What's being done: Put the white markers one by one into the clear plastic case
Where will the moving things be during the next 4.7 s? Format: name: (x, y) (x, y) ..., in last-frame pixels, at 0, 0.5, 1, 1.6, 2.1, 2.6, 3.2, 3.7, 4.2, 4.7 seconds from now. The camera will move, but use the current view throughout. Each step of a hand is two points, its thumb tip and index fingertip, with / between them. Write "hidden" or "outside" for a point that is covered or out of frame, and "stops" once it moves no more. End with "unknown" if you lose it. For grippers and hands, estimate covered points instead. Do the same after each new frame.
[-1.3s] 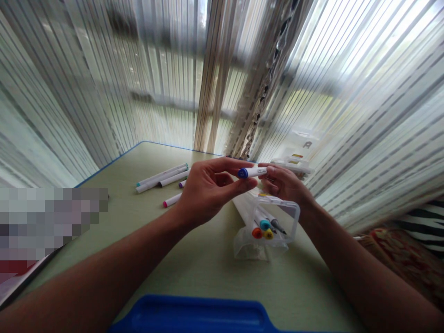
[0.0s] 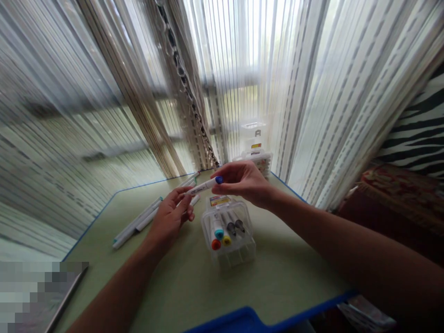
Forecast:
left hand: (197, 194)/(194, 191) (193, 194)/(189, 188) (193, 196)/(190, 191) (195, 193)/(188, 192) (192, 191)/(186, 192) (206, 207)/(200, 198) (193, 197)/(192, 191) (189, 192)/(189, 189) (188, 191)/(191, 189) (192, 194)/(193, 189)
right hand: (214, 194)/(213, 181) (220, 179)/(221, 177) (220, 182)/(221, 179) (215, 188)/(215, 177) (219, 178)/(219, 174) (223, 181)/(220, 179) (222, 176)/(224, 174) (219, 178)/(220, 175) (218, 181)/(218, 175) (215, 185)/(215, 178)

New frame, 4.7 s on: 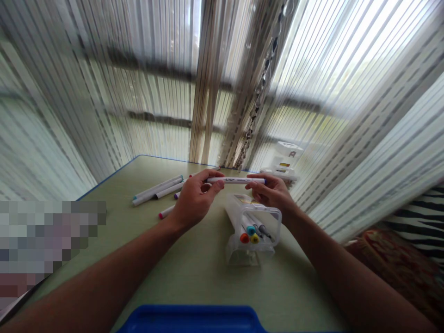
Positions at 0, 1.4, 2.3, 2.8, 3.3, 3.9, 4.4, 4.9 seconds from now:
white marker with dark blue ends: (236, 180) (239, 178) (268, 203) (277, 218) (356, 259) (275, 232) (260, 228) (258, 226)
left hand: (228, 183)/(225, 179) (230, 179)/(228, 175) (239, 181)/(238, 188) (240, 184)/(243, 188) (227, 179)/(233, 181) (234, 191)/(238, 192) stops
right hand: (250, 184)/(248, 178) (255, 184)/(254, 175) (285, 222)/(282, 210) (321, 254)/(302, 243) outside/(441, 300) (293, 250)/(285, 242) (267, 245)/(261, 234) (263, 245)/(260, 233)

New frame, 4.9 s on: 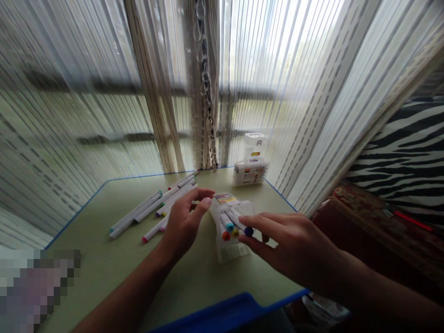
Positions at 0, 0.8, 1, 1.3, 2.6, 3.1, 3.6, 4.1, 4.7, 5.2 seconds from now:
white marker with pale pink ends: (177, 201) (177, 201) (177, 201) hidden (207, 180) (229, 179) (220, 182) (218, 183) (220, 184) (220, 187)
left hand: (210, 198)/(216, 196) (205, 200)/(211, 199) (204, 199)/(211, 199) (202, 197)/(206, 198) (199, 191)/(202, 186) (209, 194)/(211, 190) (201, 187)/(202, 186) (197, 185)/(201, 183) (200, 191)/(202, 184) (205, 190)/(203, 190)
right hand: (242, 239)/(238, 228) (241, 232)/(238, 226) (258, 225)/(253, 221) (269, 191)/(266, 203) (233, 171)/(227, 170) (238, 173)/(237, 176) (234, 179)/(235, 179) (234, 181)/(230, 177) (234, 180)/(232, 177) (231, 184)/(232, 182)

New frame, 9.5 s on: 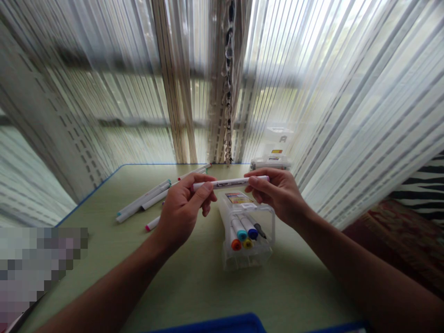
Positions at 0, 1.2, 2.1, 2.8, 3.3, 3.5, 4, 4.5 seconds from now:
left hand: (216, 184)/(216, 184) (215, 184)/(217, 184) (215, 184)/(216, 183) (215, 185)/(217, 184) (214, 184)/(216, 184) (214, 184)/(217, 183) (207, 180)/(216, 181) (199, 175)/(210, 175)
right hand: (248, 180)/(245, 179) (248, 179)/(245, 179) (248, 179)/(244, 180) (248, 179)/(244, 180) (248, 179)/(245, 180) (248, 179)/(245, 180) (253, 174)/(245, 176) (257, 169)/(245, 171)

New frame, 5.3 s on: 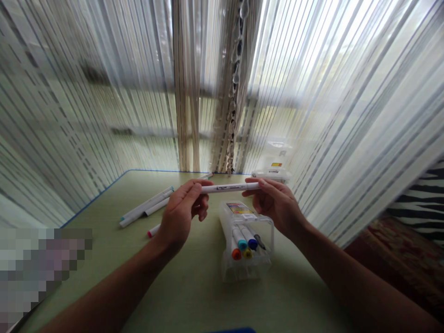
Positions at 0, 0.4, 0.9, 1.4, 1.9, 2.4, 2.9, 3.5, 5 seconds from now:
left hand: (206, 186)/(212, 186) (207, 186)/(213, 186) (209, 187)/(213, 187) (220, 195)/(215, 192) (216, 190)/(214, 190) (210, 188)/(213, 189) (207, 186)/(213, 189) (207, 187)/(214, 189) (220, 194)/(217, 193)
right hand: (257, 181)/(246, 182) (258, 181)/(248, 181) (255, 183)/(247, 183) (246, 192)/(246, 190) (249, 189)/(246, 188) (254, 185)/(246, 184) (258, 182)/(246, 182) (258, 182)/(247, 183) (246, 193)/(245, 190)

